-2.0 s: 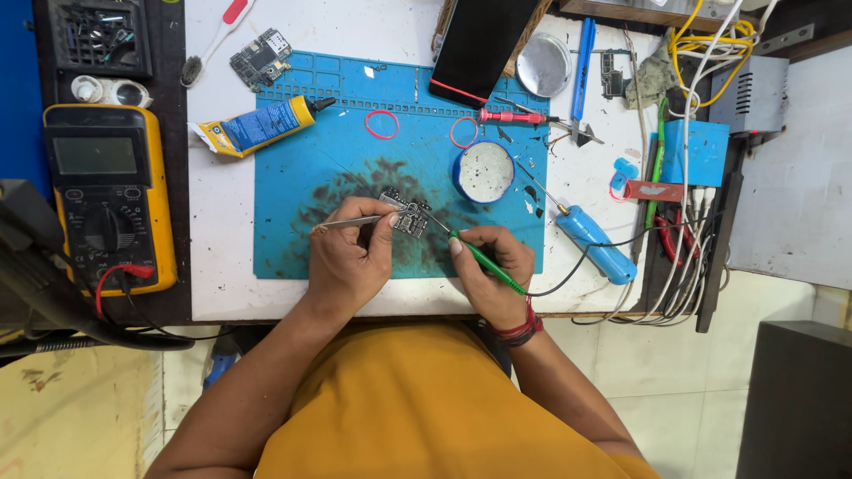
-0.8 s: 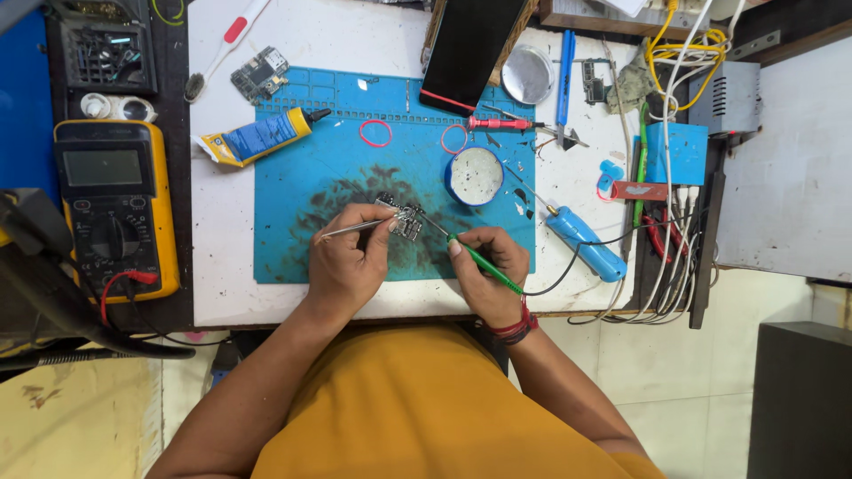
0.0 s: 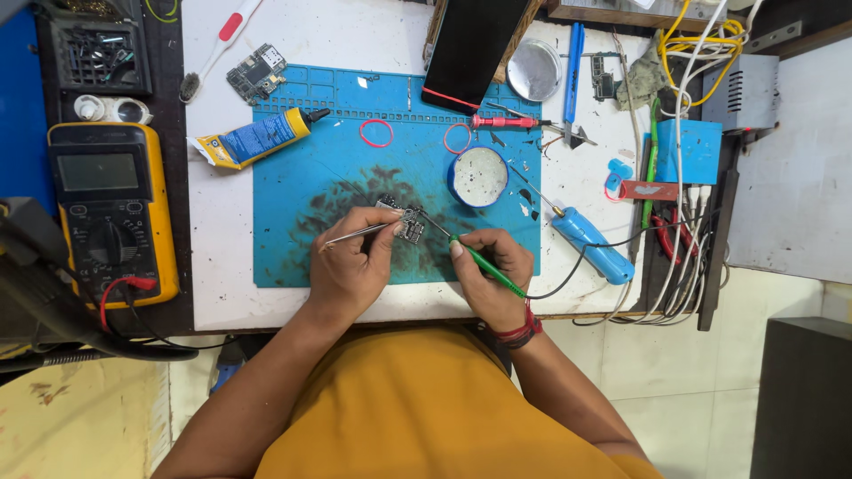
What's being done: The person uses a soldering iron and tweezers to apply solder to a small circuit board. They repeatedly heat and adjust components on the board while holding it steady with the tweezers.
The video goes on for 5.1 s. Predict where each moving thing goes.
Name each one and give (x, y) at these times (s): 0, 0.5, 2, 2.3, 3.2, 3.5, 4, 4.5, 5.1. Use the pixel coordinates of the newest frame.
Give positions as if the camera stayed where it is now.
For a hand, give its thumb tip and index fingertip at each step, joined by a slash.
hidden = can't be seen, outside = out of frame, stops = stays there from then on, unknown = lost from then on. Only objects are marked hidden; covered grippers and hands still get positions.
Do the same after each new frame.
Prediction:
green soldering iron: (482, 263) (481, 261) (479, 260) (481, 260) (480, 262) (481, 261) (488, 259) (473, 259) (468, 253)
metal tweezers: (362, 232) (363, 231) (360, 230) (359, 230) (360, 230) (359, 229) (355, 227) (356, 244) (359, 273)
small circuit board with silver shields: (402, 220) (401, 216) (400, 217) (402, 216) (401, 220) (402, 219) (405, 219) (415, 231) (408, 228)
left hand: (399, 223)/(391, 214) (400, 221)/(393, 213) (395, 220)/(388, 213) (396, 219)/(388, 211) (395, 218)/(388, 210) (395, 217)/(388, 210) (395, 218)/(385, 210) (390, 243)/(384, 233) (395, 273)/(390, 262)
right hand: (458, 244)/(464, 240) (457, 244)/(465, 240) (454, 243)/(462, 237) (456, 242)/(464, 237) (455, 245)/(463, 240) (455, 245)/(463, 240) (464, 243)/(469, 233) (453, 252)/(453, 227) (453, 253)/(454, 220)

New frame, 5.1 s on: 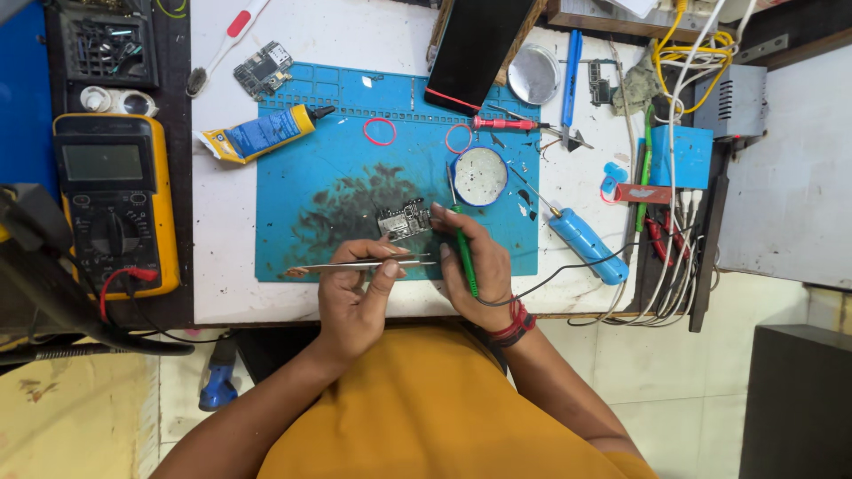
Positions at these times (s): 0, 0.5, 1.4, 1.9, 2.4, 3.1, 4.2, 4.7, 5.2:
green soldering iron: (463, 246) (481, 258) (482, 249) stops
metal tweezers: (357, 266) (343, 217) (357, 220) stops
left hand: (392, 266)/(387, 256) (380, 215)/(375, 209) (389, 213)/(381, 209) stops
right hand: (449, 247)/(449, 214) (460, 240)/(459, 220) (458, 236)/(461, 229) stops

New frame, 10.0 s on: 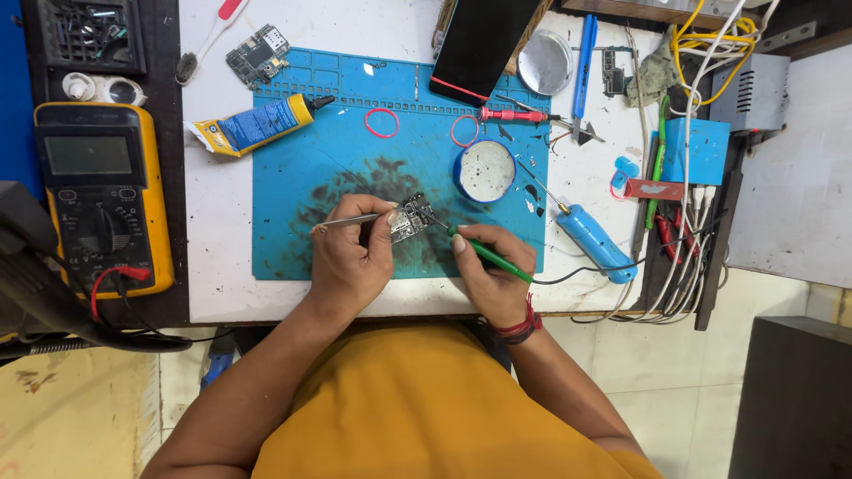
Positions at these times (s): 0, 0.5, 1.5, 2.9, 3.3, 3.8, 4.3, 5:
green soldering iron: (486, 253) (486, 250) (484, 252) (484, 253) (484, 253) (483, 253) (485, 252) (446, 237)
metal tweezers: (359, 218) (359, 217) (357, 219) (358, 220) (359, 220) (355, 217) (357, 216) (321, 221)
left hand: (391, 212)/(383, 207) (392, 212)/(383, 207) (391, 212)/(383, 207) (391, 212)/(383, 207) (391, 212)/(383, 208) (387, 207)/(380, 204) (388, 208)/(381, 204) (359, 208)/(350, 196)
right hand: (461, 238)/(464, 230) (460, 236)/(462, 228) (458, 237)/(460, 228) (457, 239)/(460, 230) (456, 238)/(459, 229) (457, 238)/(459, 229) (460, 239)/(462, 228) (427, 249)/(430, 198)

